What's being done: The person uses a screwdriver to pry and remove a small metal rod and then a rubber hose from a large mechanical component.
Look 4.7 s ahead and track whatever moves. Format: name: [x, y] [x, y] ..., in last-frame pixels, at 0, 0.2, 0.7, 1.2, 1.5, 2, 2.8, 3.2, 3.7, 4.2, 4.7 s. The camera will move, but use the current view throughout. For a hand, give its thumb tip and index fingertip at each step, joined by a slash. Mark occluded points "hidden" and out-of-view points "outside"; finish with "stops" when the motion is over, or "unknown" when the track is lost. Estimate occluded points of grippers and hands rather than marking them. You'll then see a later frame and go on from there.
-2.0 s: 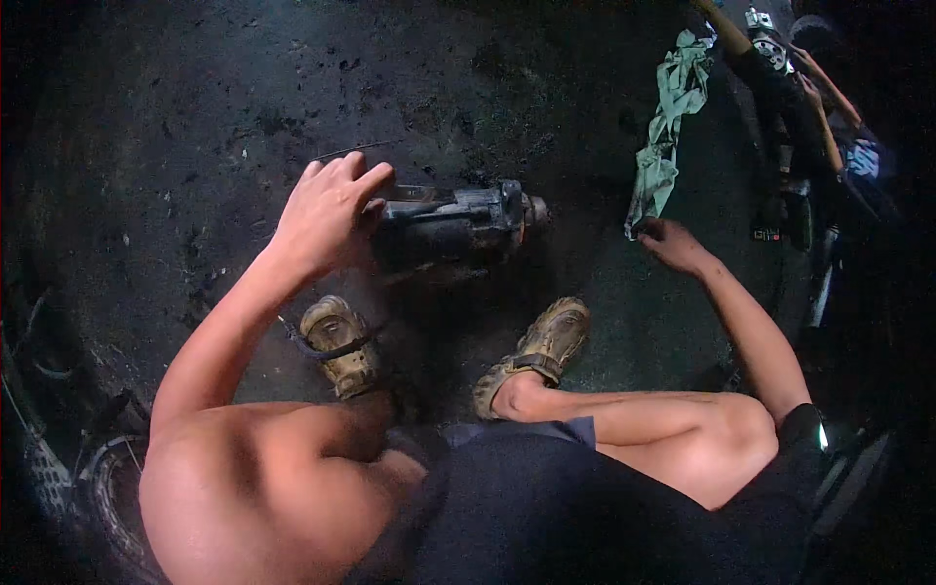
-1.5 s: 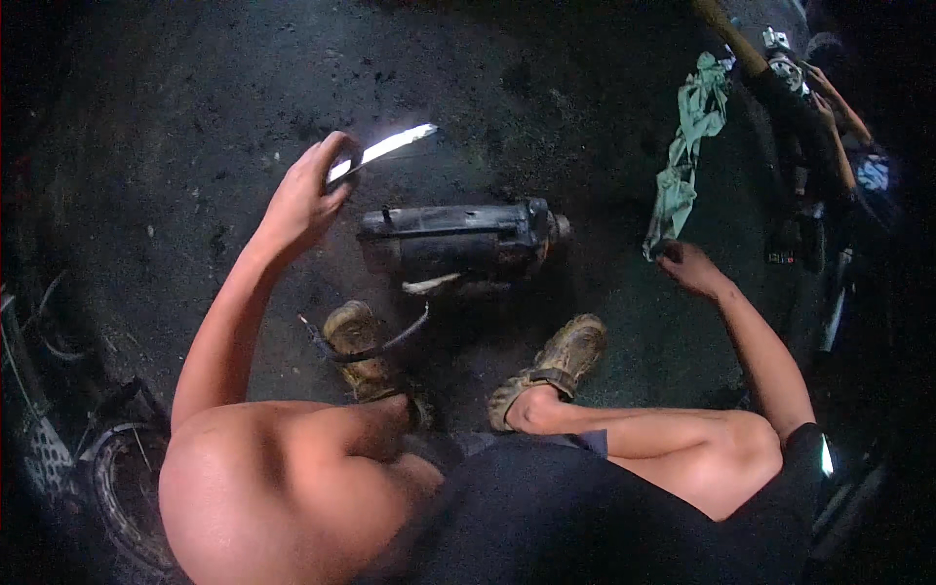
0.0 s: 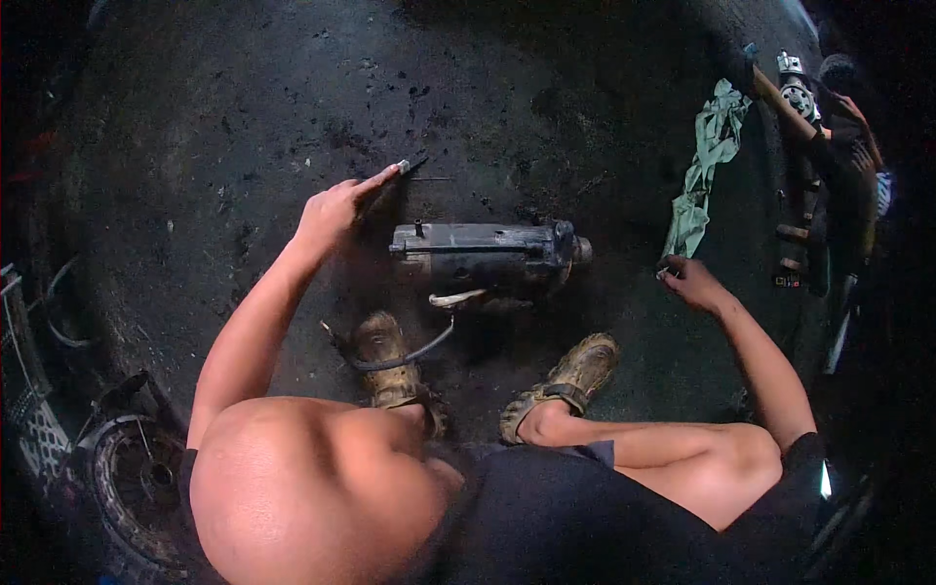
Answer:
silver utility knife: [396, 173] [389, 178] [352, 204] [348, 185] [348, 223] [344, 242] [320, 203] [294, 176] [173, 151] [122, 155] [194, 115]
starter motor with black cable: [488, 256] [488, 256] [488, 256] [488, 256] [488, 256] [488, 256] [488, 256] [488, 256] [486, 239] [452, 173] [466, 134]
thin metal rod: [420, 178] [412, 179] [401, 193] [401, 193] [401, 193] [401, 193] [401, 193] [401, 193] [401, 193] [401, 193] hidden
left hand: [362, 200]/[394, 165] [347, 207]/[386, 173] [336, 221]/[331, 221] [335, 202]/[323, 200] [323, 238]/[316, 235] [322, 245]/[322, 236] [307, 223]/[316, 199] [281, 216]/[289, 210] [170, 203]/[182, 188] [124, 195]/[141, 186] [190, 165]/[205, 148]
right hand: [662, 275]/[661, 264] [662, 271]/[661, 262] [670, 280]/[667, 268] [665, 274]/[665, 265] [668, 273]/[669, 263] [669, 279]/[668, 270] [668, 276]/[669, 265] [538, 363]/[512, 338] [391, 337]/[417, 316] [358, 93]/[396, 108] [390, 49]/[415, 54]

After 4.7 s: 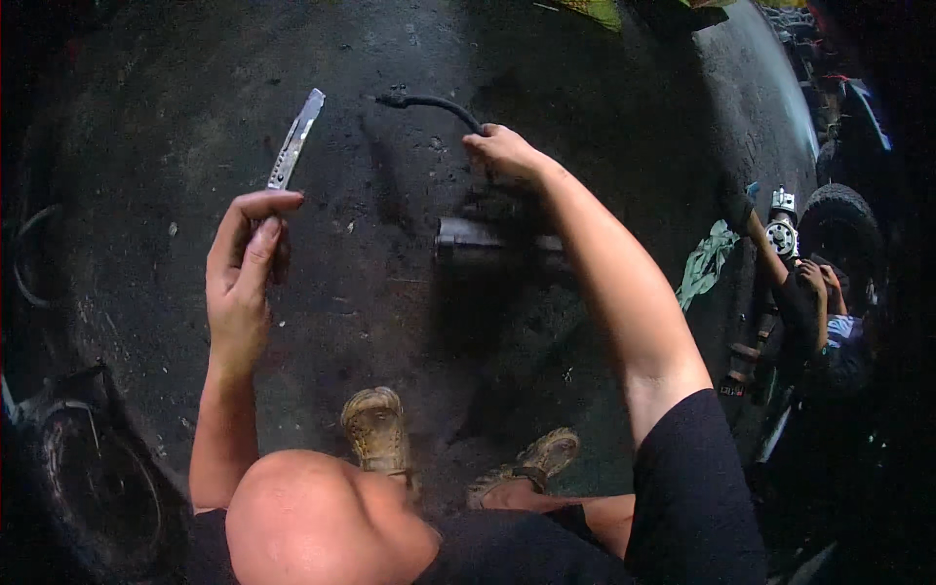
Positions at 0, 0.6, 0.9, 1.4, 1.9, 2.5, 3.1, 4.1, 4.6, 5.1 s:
silver utility knife: [288, 158] [327, 181] [312, 93] [488, 276] [500, 283] [493, 275] [534, 262] [514, 266] [520, 271] [519, 278]
starter motor with black cable: [505, 243] [530, 214] stops
left hand: [271, 218]/[290, 203] [303, 209]/[313, 211] [298, 98]/[298, 123] [466, 283]/[438, 289] [488, 305]/[481, 311] [500, 291]/[500, 311] [530, 281]/[531, 309] [513, 280]/[511, 310] [514, 288]/[510, 313] [515, 296]/[513, 319]
right hand: [462, 136]/[478, 145] [730, 268]/[735, 252] [682, 414]/[679, 406] [609, 368]/[607, 357] [571, 405]/[574, 392] [557, 412]/[561, 401] [553, 407]/[553, 399] [555, 401]/[554, 394] [564, 398]/[562, 391] [554, 408]/[552, 401]

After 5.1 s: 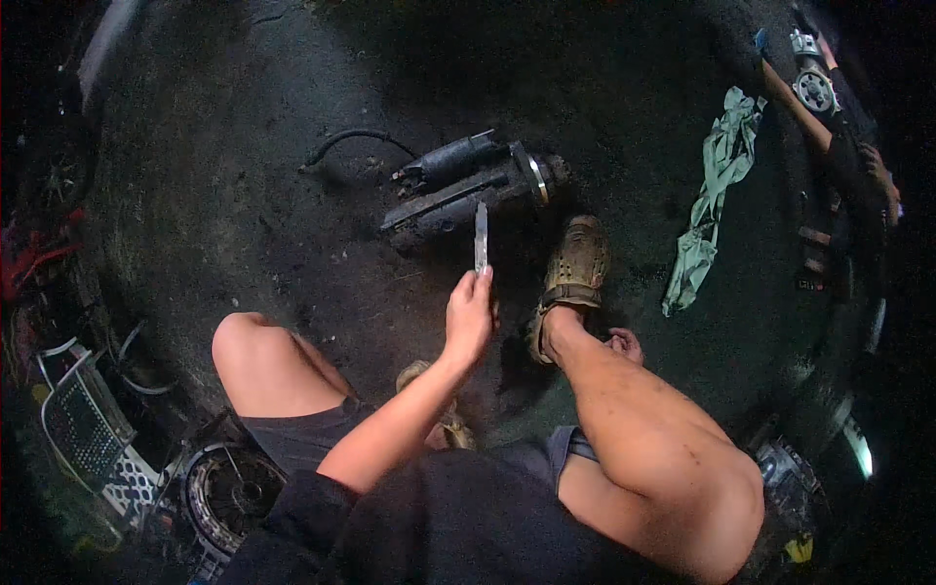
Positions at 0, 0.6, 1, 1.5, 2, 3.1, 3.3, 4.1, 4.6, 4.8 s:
silver utility knife: [481, 249] [462, 252] [416, 269] [416, 268] [411, 269] [402, 290] [395, 298] [373, 247] [378, 240] [378, 239]
left hand: [480, 268]/[488, 288] [459, 272]/[466, 291] [416, 283]/[426, 303] [413, 285]/[427, 302] [413, 286]/[428, 304] [407, 303]/[420, 316] [404, 303]/[419, 315] [363, 263]/[357, 253] [367, 258]/[364, 250] [368, 256]/[361, 253]
right hand: [610, 336]/[608, 329] [601, 336]/[601, 329] [601, 332]/[601, 325] [602, 331]/[603, 324] [606, 330]/[607, 324] [601, 322]/[602, 314] stops

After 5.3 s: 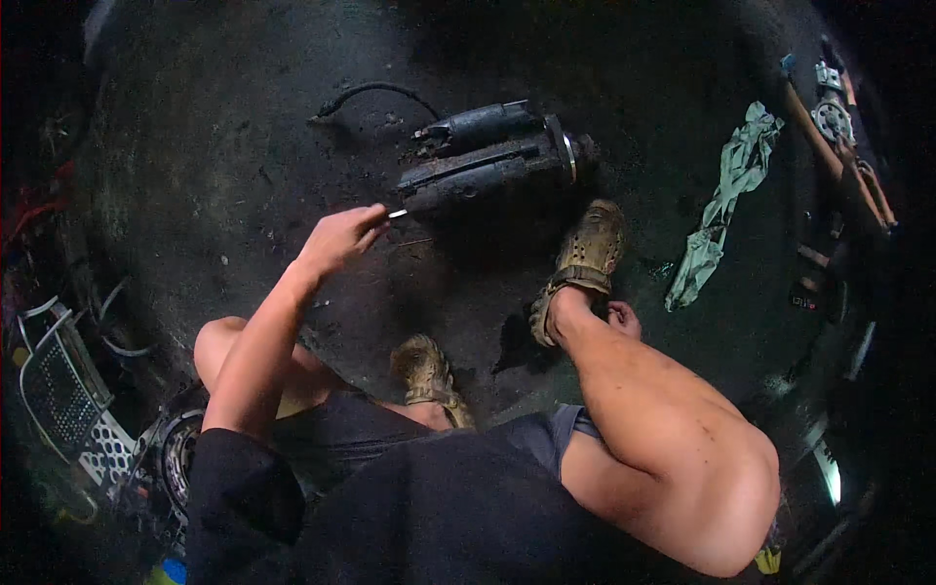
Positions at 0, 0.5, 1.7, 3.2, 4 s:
silver utility knife: [396, 215] [396, 209] [411, 229] [497, 236] [514, 191]
left hand: [382, 223]/[376, 218] [376, 234]/[380, 213] [393, 248]/[390, 234] [496, 244]/[497, 247] [526, 195]/[532, 203]
right hand: [600, 311]/[601, 300] [601, 311]/[602, 301] [606, 308]/[606, 301] [608, 311]/[606, 304] [852, 367]/[854, 350]

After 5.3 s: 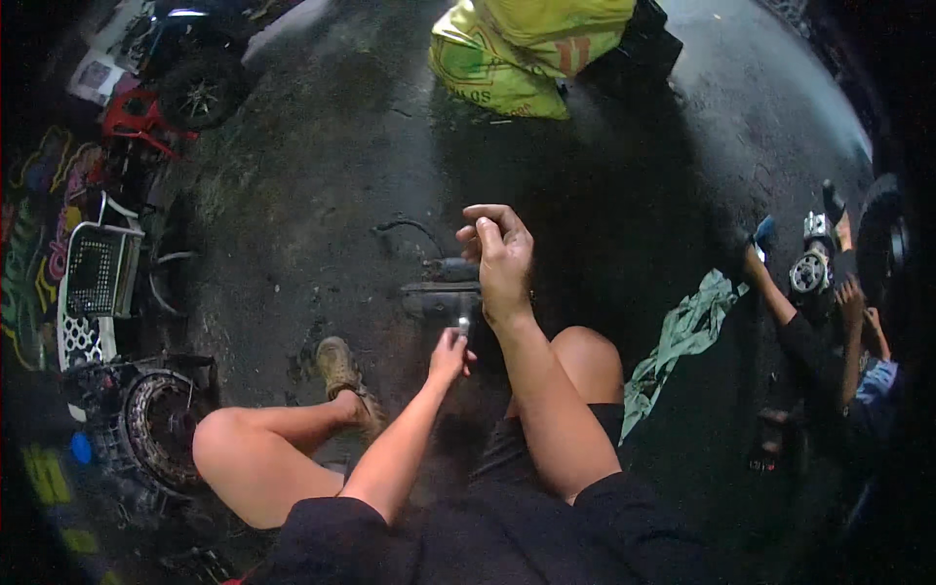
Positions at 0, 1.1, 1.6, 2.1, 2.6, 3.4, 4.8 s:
silver utility knife: [464, 325] [480, 334] [486, 332] [501, 336] [505, 329] [471, 328] [468, 339]
left hand: [463, 333]/[461, 328] [485, 338]/[486, 337] [493, 339]/[494, 339] [498, 343]/[499, 342] [493, 337]/[494, 336] [474, 339]/[472, 335] [463, 344]/[458, 346]
right hand: [483, 215]/[469, 210] [496, 214]/[480, 207] [497, 214]/[480, 204] [501, 212]/[485, 203] [509, 212]/[493, 202] [498, 213]/[481, 204] [497, 218]/[478, 209]

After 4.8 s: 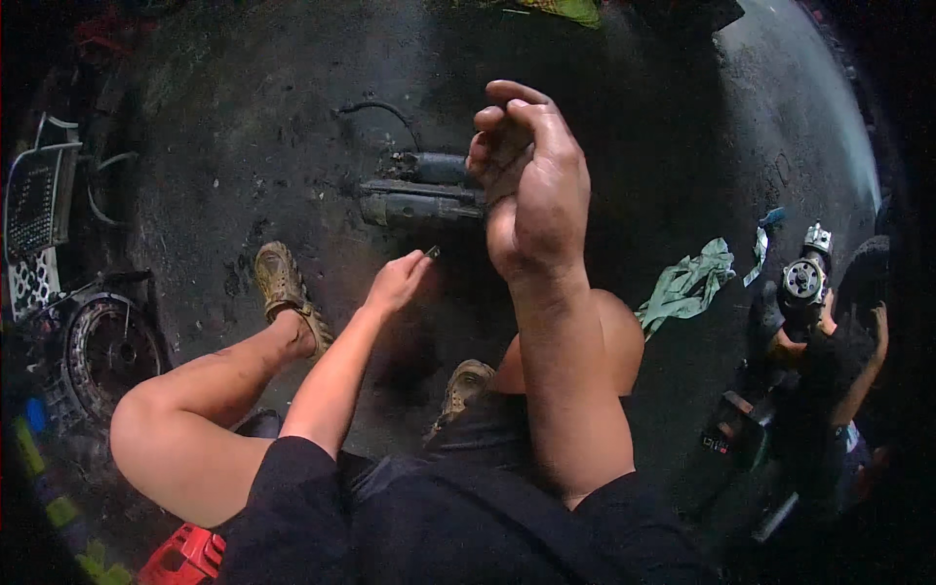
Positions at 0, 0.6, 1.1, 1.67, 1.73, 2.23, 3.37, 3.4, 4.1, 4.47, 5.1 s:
silver utility knife: [430, 254] [382, 214] [438, 185] [446, 186] [442, 186] [442, 186] [441, 187] [442, 186] [410, 205] [402, 208] [466, 199]
left hand: [423, 260]/[416, 261] [376, 222]/[383, 207] [410, 171]/[444, 164] [427, 172]/[445, 172] [428, 174]/[446, 174] [427, 173]/[444, 176] [431, 177]/[437, 161] [430, 175]/[436, 164] [404, 188]/[423, 184] [380, 205]/[400, 194] [450, 209]/[449, 195]
right hand: [522, 102]/[490, 83] [284, 373]/[287, 352] [737, 131]/[728, 124] [686, 202]/[690, 197] [682, 201]/[686, 196] [692, 211]/[701, 212] [687, 222]/[684, 197] [688, 219]/[686, 192] [671, 194]/[680, 198] [669, 184]/[681, 184] [649, 189]/[657, 178]

